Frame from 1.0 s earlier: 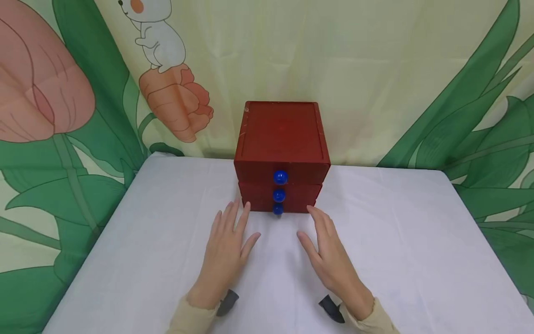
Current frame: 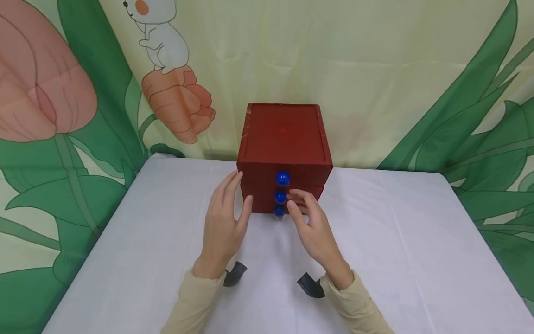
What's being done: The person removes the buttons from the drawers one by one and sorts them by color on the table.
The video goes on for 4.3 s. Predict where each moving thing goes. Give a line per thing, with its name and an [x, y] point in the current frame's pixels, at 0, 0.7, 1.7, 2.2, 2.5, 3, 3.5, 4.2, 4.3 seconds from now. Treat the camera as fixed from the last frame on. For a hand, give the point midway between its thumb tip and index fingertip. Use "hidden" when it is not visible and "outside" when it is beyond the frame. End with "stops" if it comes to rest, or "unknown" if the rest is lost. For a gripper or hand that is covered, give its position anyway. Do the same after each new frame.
red drawer with blue knob: [284, 175] [284, 175] [283, 176] [283, 175] [284, 176] [283, 181] [284, 185] [285, 191] [285, 192]
left hand: [249, 185] [244, 160] [242, 155] stops
right hand: [291, 198] [285, 187] [283, 180] [283, 179] [283, 182] [282, 188] [283, 194] [284, 204] [285, 206]

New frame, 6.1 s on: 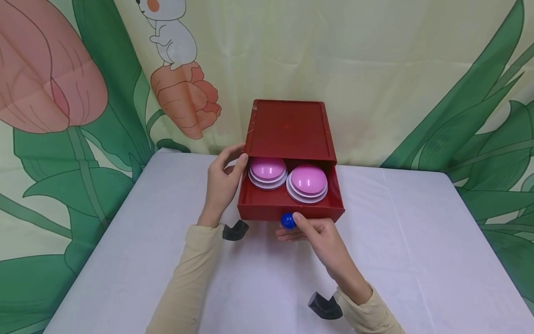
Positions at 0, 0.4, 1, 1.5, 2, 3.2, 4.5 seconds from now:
right hand: [289, 219] [289, 223] [289, 226] [289, 232] [289, 236] [314, 238] [339, 217]

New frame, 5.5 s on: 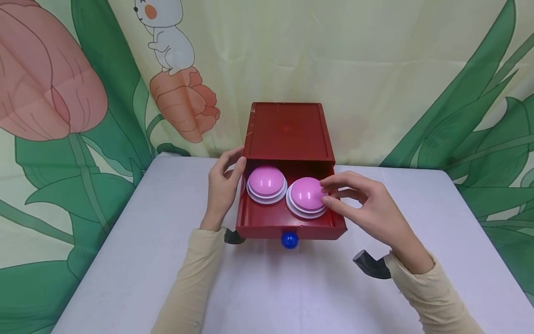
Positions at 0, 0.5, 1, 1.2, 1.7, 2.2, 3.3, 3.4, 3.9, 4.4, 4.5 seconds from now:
pink button with white base: [307, 197] [307, 197] [307, 197] [307, 197] [307, 197] [307, 197] [307, 194] [307, 193] [308, 187] [316, 181] [319, 180]
right hand: [326, 195] [318, 193] [309, 196] [307, 199] [304, 201] [303, 201] [302, 199] [302, 199] [302, 193] [312, 186] [316, 185]

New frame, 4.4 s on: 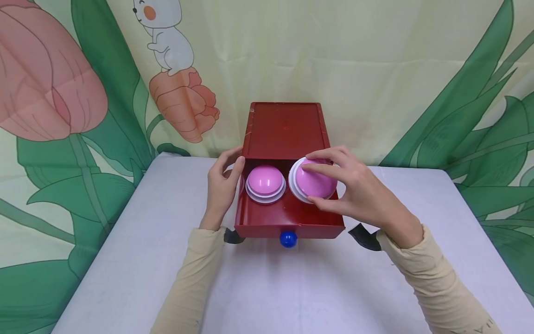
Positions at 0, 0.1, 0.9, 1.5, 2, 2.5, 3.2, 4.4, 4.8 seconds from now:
pink button with white base: [313, 180] [316, 179] [343, 175] [358, 175] [360, 179] [355, 184] [347, 188] [340, 195] [338, 197]
right hand: [310, 185] [314, 184] [342, 182] [360, 179] [362, 181] [356, 184] [345, 190] [339, 195] [338, 197]

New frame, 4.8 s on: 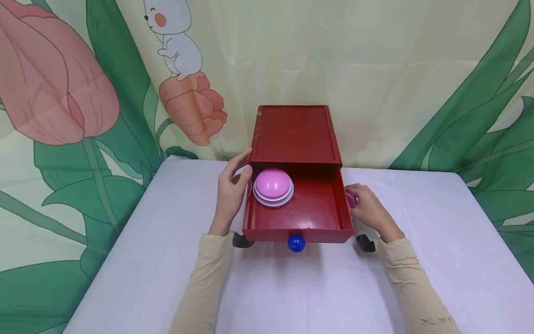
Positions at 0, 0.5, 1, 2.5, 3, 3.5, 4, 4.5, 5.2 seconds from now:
pink button with white base: [346, 200] [347, 200] [352, 199] [358, 195] stops
right hand: [346, 200] [344, 202] [348, 202] [354, 192] [355, 190] [353, 181] [349, 172] [342, 164] [313, 164]

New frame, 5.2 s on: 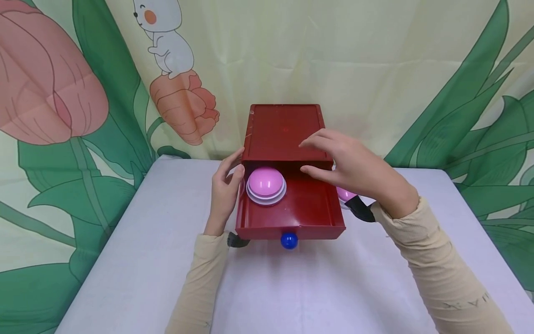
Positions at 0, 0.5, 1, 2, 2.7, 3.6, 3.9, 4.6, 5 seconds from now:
pink button with white base: [266, 185] [266, 185] [266, 185] [266, 186] [265, 186] [271, 193] [274, 193] [282, 186] [293, 183]
right hand: [305, 161] [285, 171] [272, 179] [260, 190] [260, 190] [269, 196] [271, 196] [280, 192] [292, 188]

